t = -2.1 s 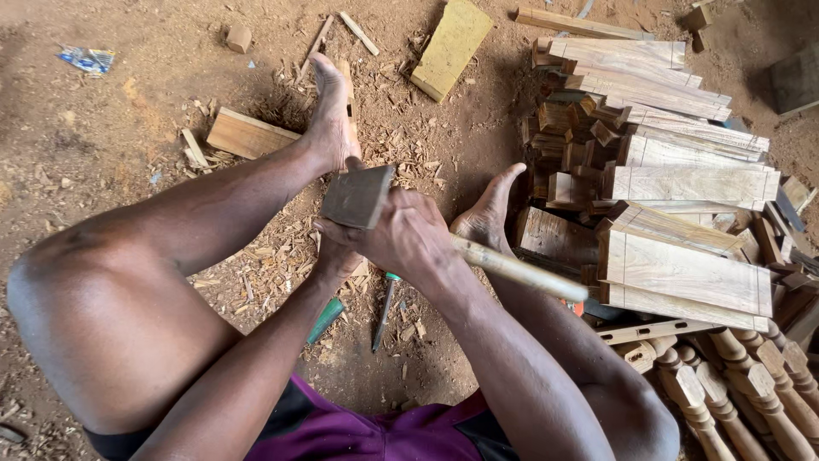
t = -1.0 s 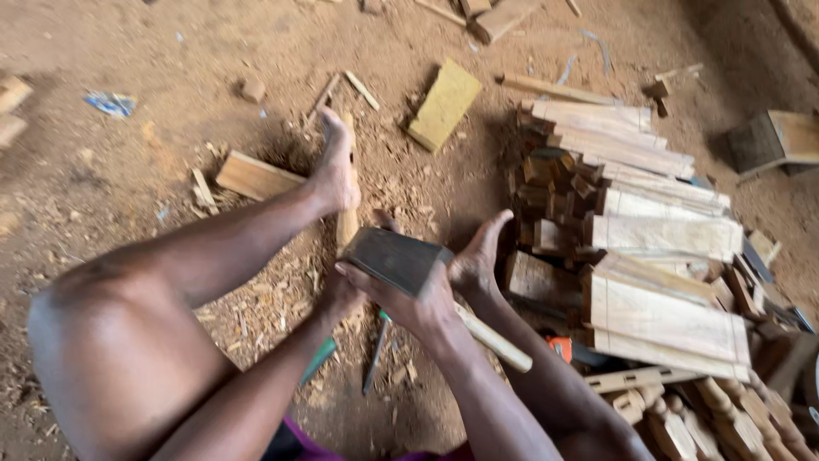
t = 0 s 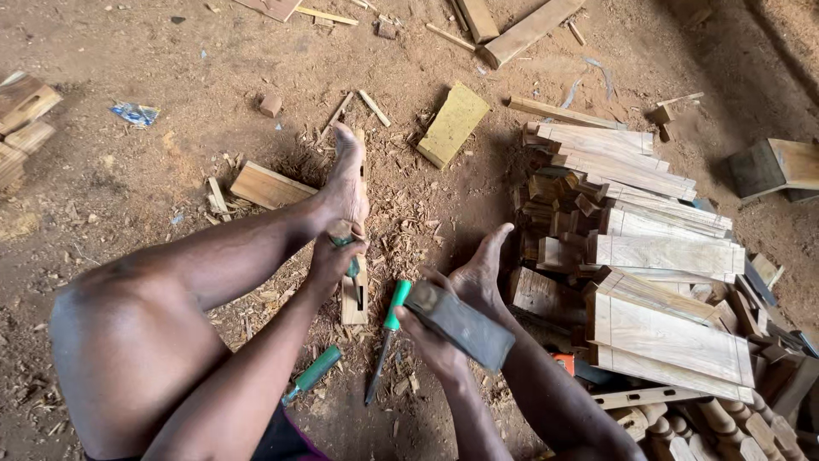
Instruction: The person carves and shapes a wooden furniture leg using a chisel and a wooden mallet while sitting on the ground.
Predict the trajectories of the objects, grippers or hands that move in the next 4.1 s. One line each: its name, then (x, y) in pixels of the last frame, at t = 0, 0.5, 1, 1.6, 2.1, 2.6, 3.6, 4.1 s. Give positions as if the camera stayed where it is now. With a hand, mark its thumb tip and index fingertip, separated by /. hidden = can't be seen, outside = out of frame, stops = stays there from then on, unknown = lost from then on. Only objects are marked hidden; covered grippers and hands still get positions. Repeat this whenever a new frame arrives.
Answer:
axe-like mallet with metal head and wooden handle: (458, 325) (503, 357) (485, 361) (396, 261) (423, 276) (487, 356) (417, 290) (478, 346)
wide chisel with dark green handle: (344, 242) (347, 247) (352, 258) (356, 275) (359, 288) (407, 248) (379, 250) (363, 252)
left hand: (369, 249)/(363, 245) (376, 256)/(369, 248) (382, 263)/(376, 256) (363, 275)/(387, 252) (377, 278)/(382, 277) (420, 258)/(412, 260) (398, 286)/(406, 282) (391, 264)/(388, 257)
right hand: (397, 317)/(418, 285) (456, 315)/(485, 289) (466, 266)/(509, 224) (356, 278)/(375, 256) (372, 288)/(385, 270) (432, 338)/(455, 302) (369, 295)/(380, 273) (431, 327)/(453, 299)

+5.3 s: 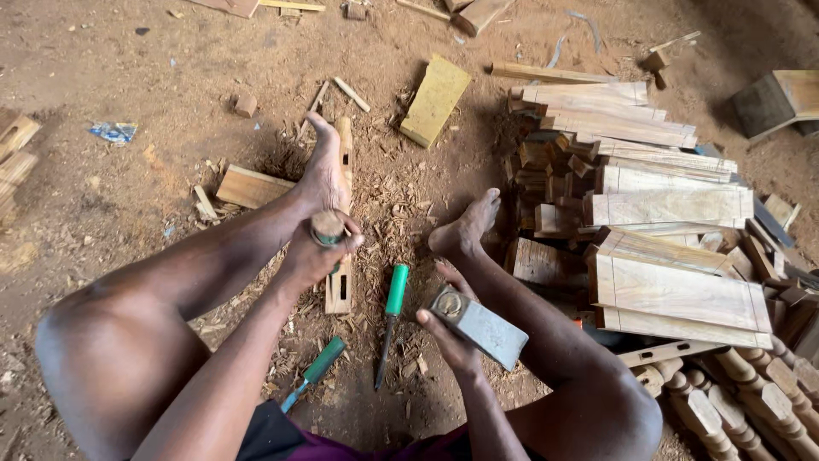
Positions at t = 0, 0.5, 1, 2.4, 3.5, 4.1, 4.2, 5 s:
axe-like mallet with metal head and wooden handle: (477, 327) (504, 330) (520, 337) (502, 325) (472, 324) (474, 330) (477, 331) (492, 346)
turned wooden furniture leg with mortises: (344, 207) (344, 207) (344, 207) (352, 207) (362, 191) (356, 195) (358, 196) (370, 191)
wide chisel with dark green handle: (329, 232) (317, 309) hidden (275, 332) stops
left hand: (363, 246)/(358, 243) (313, 120)/(340, 135) (311, 110)/(332, 131) (358, 292)/(326, 270) (334, 259)/(335, 251) (331, 254)/(332, 253) (337, 262)/(328, 261) (370, 287)/(337, 261)
right hand: (417, 313)/(440, 270) (452, 306)/(466, 279) (470, 310)/(477, 292) (450, 297)/(466, 275) (411, 310)/(434, 275) (411, 316)/(435, 281) (415, 316)/(438, 280) (435, 316)/(456, 287)

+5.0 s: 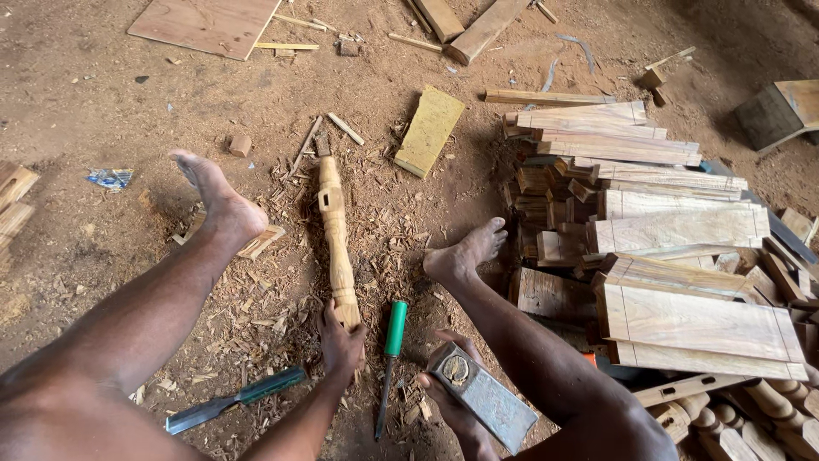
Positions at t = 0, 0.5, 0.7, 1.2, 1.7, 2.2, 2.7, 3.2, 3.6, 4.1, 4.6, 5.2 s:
axe-like mallet with metal head and wooden handle: (482, 396) (491, 379) (493, 379) (496, 377) (498, 391) (498, 354) (499, 346) (501, 316) hidden hidden hidden hidden
narrow chisel with bright green handle: (390, 361) (390, 361) (390, 361) (390, 361) (388, 352) (356, 285) (371, 280) (350, 252) (331, 284) (327, 252) hidden hidden
left hand: (360, 325)/(325, 299) (302, 287)/(299, 291) (301, 305)/(298, 309) (322, 367)/(316, 369) (382, 367)/(367, 336) (380, 293)/(373, 277) (382, 284)/(374, 281) (365, 250)/(358, 253) (333, 246)/(325, 251) (337, 226)/(328, 231) (316, 182)/(311, 185) (298, 196)/(299, 194)
right hand: (419, 365)/(443, 329) (429, 357)/(450, 321) (431, 355)/(451, 319) (433, 353)/(453, 317) (435, 362)/(455, 327) (437, 318)/(461, 291) (499, 237)/(525, 213) (502, 225)/(525, 205) (505, 223)/(527, 204) (507, 193)/(531, 175) (435, 145)/(457, 123) (400, 142)/(418, 121)

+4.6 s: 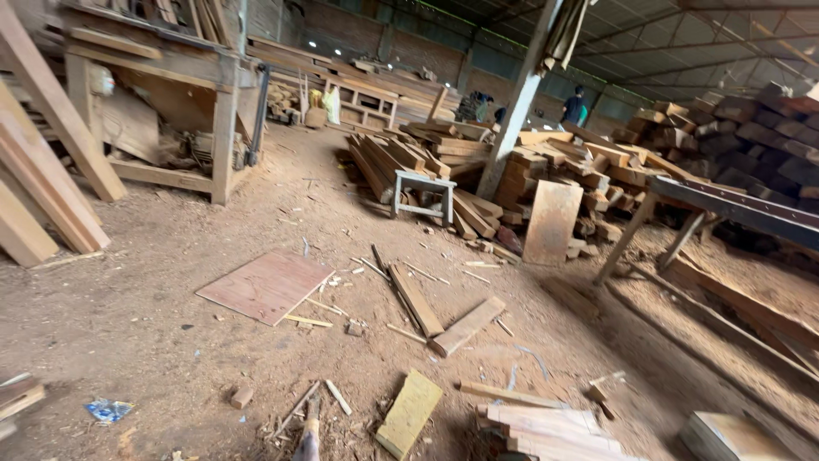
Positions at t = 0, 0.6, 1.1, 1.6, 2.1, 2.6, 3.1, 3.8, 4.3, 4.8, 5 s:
narrow chisel with bright green handle: hidden hidden outside outside (307, 431) (302, 423) (328, 451) outside hidden hidden hidden
left hand: (320, 414)/(313, 416) (303, 428)/(303, 424) outside outside outside outside outside outside outside outside outside
right hand: (431, 405)/(450, 389) (404, 397)/(420, 381) outside outside outside (460, 441)/(466, 460) (460, 439)/(465, 456) outside outside outside outside

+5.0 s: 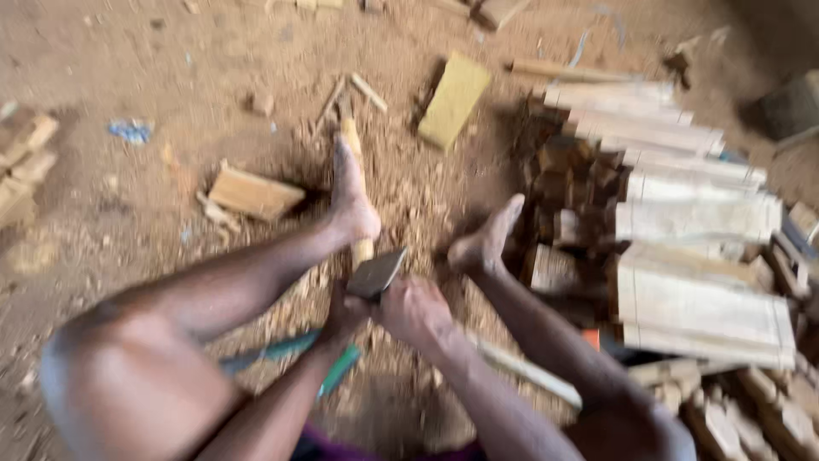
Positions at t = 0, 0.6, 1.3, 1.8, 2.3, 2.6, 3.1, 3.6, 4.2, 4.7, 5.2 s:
axe-like mallet with metal head and wooden handle: (377, 274) (418, 315) (498, 356) (498, 359) (488, 353) (470, 349) (459, 364) (393, 261) (406, 271) (432, 337) (475, 362)
narrow chisel with bright green handle: hidden (355, 278) (344, 268) (348, 264) (359, 260) (353, 263) (376, 261) hidden hidden (353, 262) (359, 248)
left hand: (356, 284)/(377, 270) (374, 262)/(370, 259) (370, 254)/(364, 264) (377, 253)/(371, 265) (390, 252)/(379, 267) (378, 253)/(371, 261) (398, 257)/(393, 263) (382, 273)/(384, 266) (385, 283)/(387, 280) (379, 259)/(374, 261) (378, 249)/(371, 239)
right hand: (351, 296)/(380, 291) (451, 225)/(476, 226) (515, 185)/(515, 199) (510, 181)/(516, 195) (522, 183)/(521, 198) (524, 188)/(520, 204) (431, 303)/(433, 289) (347, 302)/(370, 272) (356, 298)/(378, 291) (372, 338)/(390, 293) (413, 352)/(433, 312)

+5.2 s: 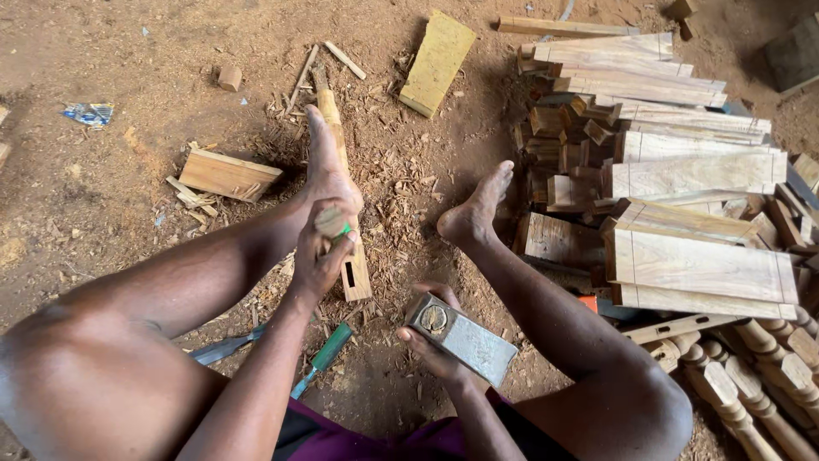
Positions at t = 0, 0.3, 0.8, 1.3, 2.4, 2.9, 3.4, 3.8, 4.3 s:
axe-like mallet with metal head and wooden handle: (462, 339) (463, 340) (473, 342) (472, 339) (464, 341) (372, 273) (373, 272) (397, 283) (408, 290)
narrow chisel with bright green handle: (338, 228) (331, 238) (326, 245) (328, 246) (328, 249) (341, 249) (345, 241) hidden hidden
left hand: (357, 228)/(351, 218) (360, 232)/(346, 225) (349, 234)/(339, 234) (354, 241)/(342, 241) (353, 243)/(343, 243) (356, 248)/(358, 241) (347, 223)/(365, 230) (377, 251)/(379, 241) (357, 236)/(370, 236)
right hand: (397, 332)/(418, 291) (396, 332)/(418, 291) (410, 332)/(429, 292) (409, 331)/(427, 291) (398, 331)/(421, 288) (336, 290)/(353, 243) (329, 292)/(353, 243) (343, 279)/(357, 243) (345, 286)/(384, 225)

